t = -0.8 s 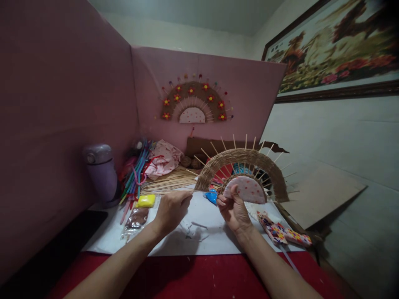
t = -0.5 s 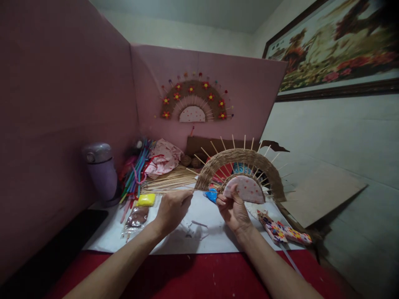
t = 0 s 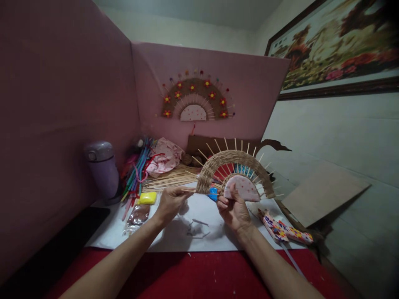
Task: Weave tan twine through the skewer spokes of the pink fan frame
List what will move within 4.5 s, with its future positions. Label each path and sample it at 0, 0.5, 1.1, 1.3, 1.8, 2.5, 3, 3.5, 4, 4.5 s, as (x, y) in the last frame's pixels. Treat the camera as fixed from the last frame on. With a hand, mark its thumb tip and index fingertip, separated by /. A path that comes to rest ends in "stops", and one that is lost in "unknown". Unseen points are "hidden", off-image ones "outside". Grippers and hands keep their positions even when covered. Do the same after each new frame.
pink fan frame with skewer spokes: (236, 174) (231, 178) (230, 177) (229, 178) (227, 179) stops
tan twine: (192, 191) (186, 187) (184, 188) (187, 191) (189, 193) (190, 195) (193, 193) (197, 200) (196, 195) (193, 195)
left hand: (193, 192)/(194, 191) (181, 184)/(179, 186) (180, 184)/(179, 186) (184, 186)/(182, 188) (189, 190)/(187, 193) (193, 191)/(191, 192) (192, 197)/(194, 197) (199, 196)/(199, 207) (195, 194)/(197, 196) (194, 194)/(195, 194)
right hand: (233, 184)/(232, 190) (225, 185)/(225, 192) (223, 186)/(223, 193) (224, 185)/(223, 193) (223, 187)/(222, 193) (223, 187)/(223, 196) (226, 187)/(223, 193) (229, 186)/(224, 190) (229, 185)/(226, 192) (226, 187)/(226, 194)

